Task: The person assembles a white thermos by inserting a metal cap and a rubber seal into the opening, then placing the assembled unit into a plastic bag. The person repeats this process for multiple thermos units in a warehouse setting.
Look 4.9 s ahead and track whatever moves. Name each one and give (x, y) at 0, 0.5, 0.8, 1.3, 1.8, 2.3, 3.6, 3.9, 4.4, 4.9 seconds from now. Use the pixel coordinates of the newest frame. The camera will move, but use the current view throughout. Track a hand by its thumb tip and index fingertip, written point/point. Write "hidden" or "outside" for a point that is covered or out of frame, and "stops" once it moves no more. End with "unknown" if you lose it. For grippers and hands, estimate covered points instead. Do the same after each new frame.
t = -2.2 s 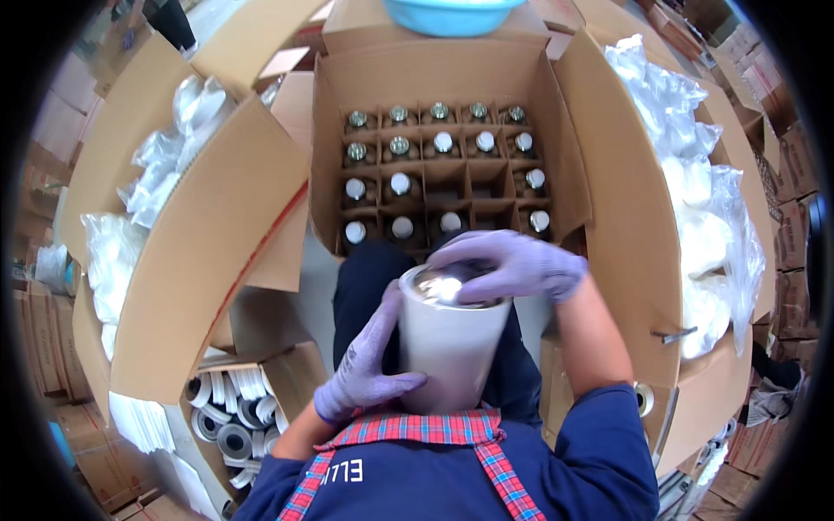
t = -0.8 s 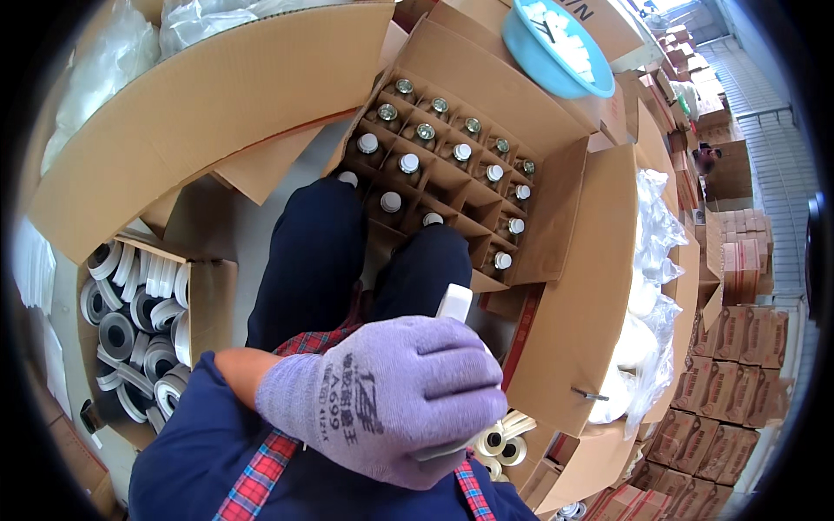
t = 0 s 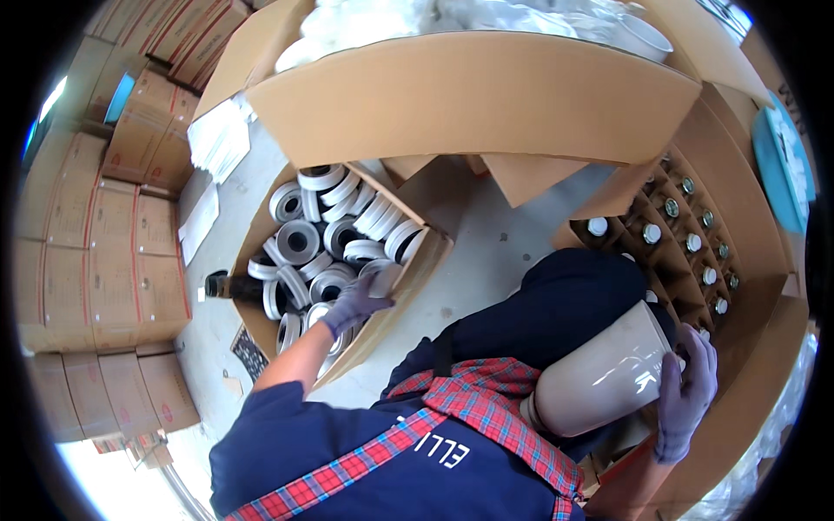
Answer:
white thermos body: (602, 374) (613, 382) (613, 382) (613, 382) (613, 382) (613, 382) (651, 381) (663, 377) (662, 380) (644, 389)
white threaded base with black center: (378, 277) (712, 359) (741, 331) (735, 320) (734, 311) (730, 305) (688, 340) (694, 330) (691, 333) (652, 380)
left hand: (391, 302)/(375, 278) (661, 455)/(752, 285) (696, 371)/(732, 276) (689, 363)/(730, 272) (691, 354)/(736, 273) (700, 343)/(743, 282) (649, 333)/(670, 332) (651, 228)/(672, 215) (661, 298)/(690, 295) (664, 315)/(672, 310)
right hand: (671, 361)/(685, 332) (731, 377)/(757, 328) (700, 357)/(751, 330) (718, 334)/(746, 304) (704, 333)/(735, 294) (703, 317)/(721, 299) (669, 393)/(684, 349) (693, 376)/(717, 338) (672, 377)/(703, 339) (658, 381)/(688, 355)

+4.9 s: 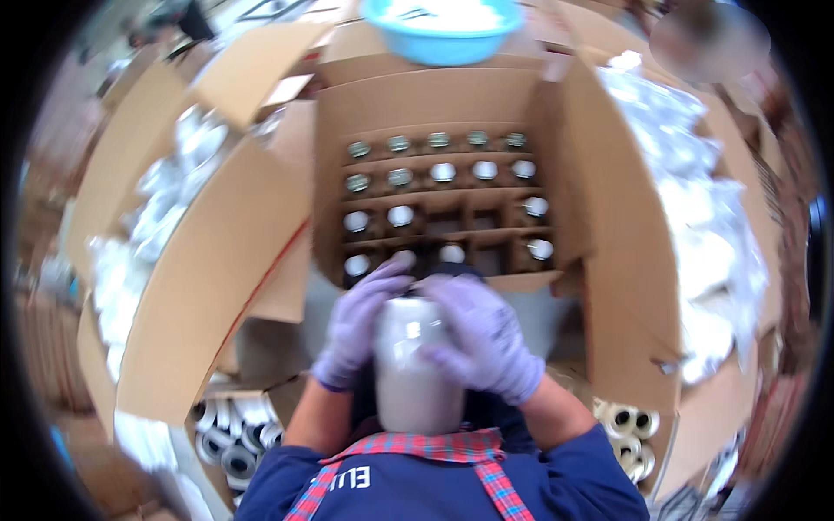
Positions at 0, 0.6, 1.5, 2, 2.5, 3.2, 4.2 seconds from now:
white thermos body: (417, 365) (435, 422) (417, 437) (423, 417) (436, 424) (371, 346) (405, 352)
white threaded base with black center: (428, 342) (464, 386) (483, 444) (493, 417) (495, 423) (350, 280) hidden
small metal key tool: (667, 365) (673, 345) (477, 448) (513, 419) (492, 430) hidden hidden
left hand: (379, 298)/(399, 273) (442, 350)/(449, 351) (476, 378)/(453, 385) (425, 378)/(423, 377) (417, 402)/(415, 395) (354, 402)/(353, 376) (133, 275)/(130, 271)
right hand: (420, 345)/(427, 292) (677, 350)/(679, 341) (499, 481)/(480, 477) (532, 441)/(523, 426) (501, 438)/(503, 418) (661, 306)/(678, 275) (654, 264)/(664, 243)

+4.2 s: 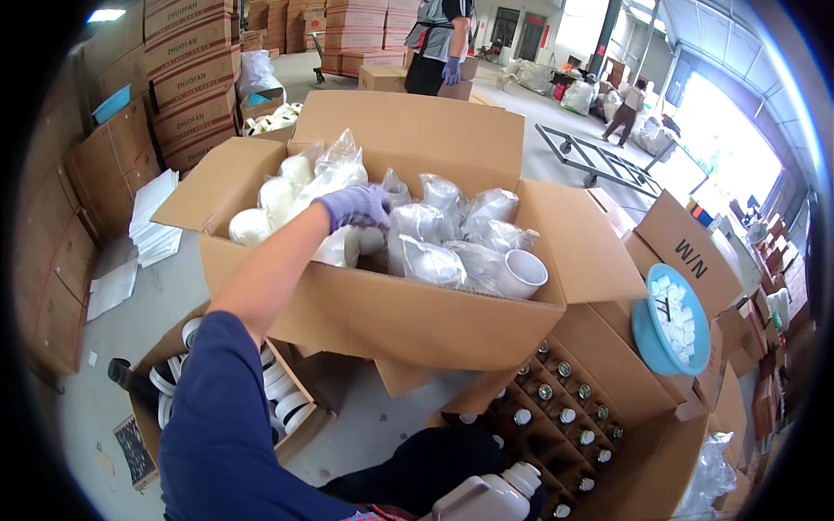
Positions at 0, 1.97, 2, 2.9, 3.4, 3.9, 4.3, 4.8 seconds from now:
clear plastic bag: (391, 193) (620, 214) (638, 242) (614, 321) (603, 394) (494, 380) (441, 406) (540, 450)
white cup cap: (521, 274) (521, 274) (521, 274) (521, 274) (521, 274) (521, 274) (534, 248) (561, 437)
left hand: (392, 230)/(388, 220) (639, 174)/(635, 169) (661, 198)/(654, 193) (535, 401)/(543, 276) (579, 441)/(570, 431) (435, 380)/(420, 383) (367, 398)/(370, 395) (535, 403)/(537, 403)
right hand: outside (606, 439)/(654, 396) (606, 411)/(664, 363) (678, 200)/(654, 198) (638, 461)/(669, 441) (606, 431)/(615, 412) (528, 271)/(533, 254) (587, 421)/(608, 404)

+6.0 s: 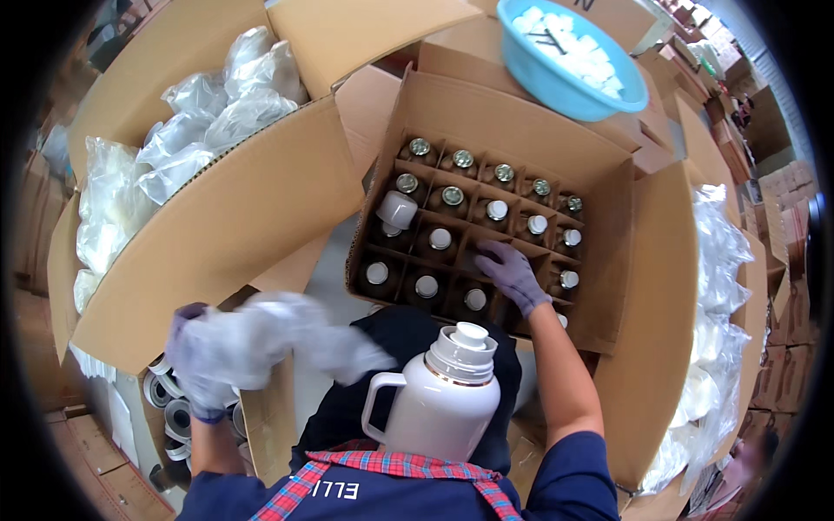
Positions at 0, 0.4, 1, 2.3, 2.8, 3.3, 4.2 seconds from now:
white thermos body: (440, 406) (440, 406) (438, 411) (439, 430) (433, 418) (392, 409) (178, 205)
clear plastic bag: (280, 336) (267, 377) (344, 317) (474, 257) (451, 365) (432, 329) (182, 185)
white cup cap: (396, 211) (378, 227) (466, 357) (467, 361) (467, 338) (453, 324) hidden
left hand: (222, 336)/(211, 320) (223, 361)/(218, 365) (299, 323)/(297, 336) (382, 288)/(391, 272) (356, 471)/(363, 465) (364, 457)/(367, 423) (175, 257)/(186, 255)
right hand: (475, 262)/(479, 241) (371, 244)/(377, 207) (473, 382)/(460, 305) (521, 339)/(517, 310) (458, 482)/(460, 461) (529, 431)/(532, 408) (477, 386)/(477, 365)

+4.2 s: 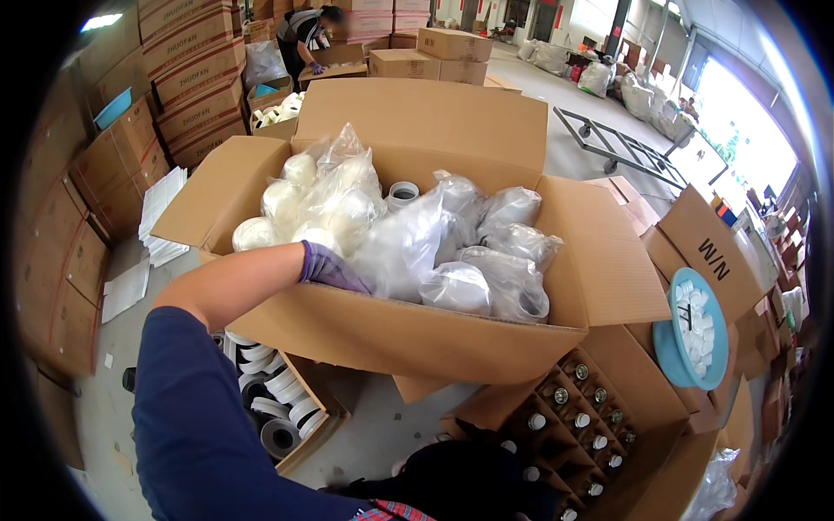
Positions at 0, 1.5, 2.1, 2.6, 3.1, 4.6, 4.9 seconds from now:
white thermos body: (391, 267) (415, 269) hidden hidden hidden hidden hidden
clear plastic bag: (397, 250) (420, 263) hidden hidden hidden hidden hidden
white thermos body: (403, 198) (487, 140) (502, 516) outside outside outside outside
silver glass liner: (567, 518) (567, 518) (567, 518) (558, 509) (592, 466) hidden hidden
left hand: (373, 309)/(372, 309) (394, 118)/(395, 111) (463, 486)/(478, 471) (514, 457)/(522, 454) (592, 445)/(607, 430) outside outside
right hand: outside/(519, 515) (518, 512)/(541, 496) (508, 518)/(515, 518) (556, 508)/(568, 504) (578, 520)/(632, 500) outside outside

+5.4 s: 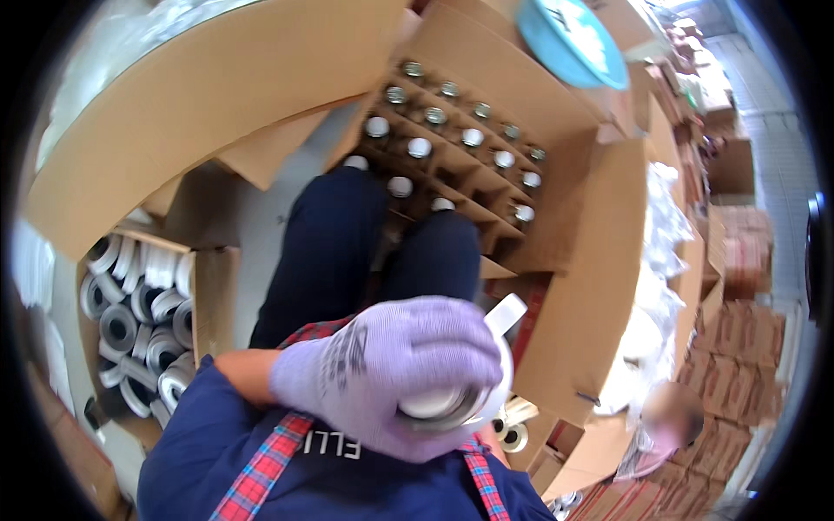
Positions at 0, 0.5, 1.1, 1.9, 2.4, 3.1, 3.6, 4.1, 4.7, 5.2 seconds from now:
white cup cap: hidden hidden (291, 329) (339, 337) (401, 323) (376, 365) hidden hidden hidden hidden
white thermos body: (463, 384) (486, 315) (514, 315) (464, 343) (472, 284) (429, 298) (501, 330) (501, 330) (501, 330) (516, 284)
white threaded base with black center: hidden (189, 327) (189, 327) (189, 327) (189, 327) (189, 328) (501, 179) (589, 166) (554, 149) (507, 217)
left hand: (467, 419)/(499, 378) (257, 336)/(258, 332) (302, 338)/(288, 325) (305, 263)/(339, 253) (364, 389)/(380, 369) (193, 326)/(162, 321) (441, 250)/(379, 150) (530, 206)/(495, 134) (517, 209)/(495, 125) (477, 229)/(489, 204)
right hand: (488, 336)/(479, 330) (531, 304)/(545, 280) (570, 311)/(573, 294) (555, 408)/(562, 356) (522, 244)/(518, 243) (486, 267)/(485, 256) (430, 253)/(468, 187) (537, 188)/(603, 151) (542, 181)/(525, 181) (519, 262)/(502, 220)

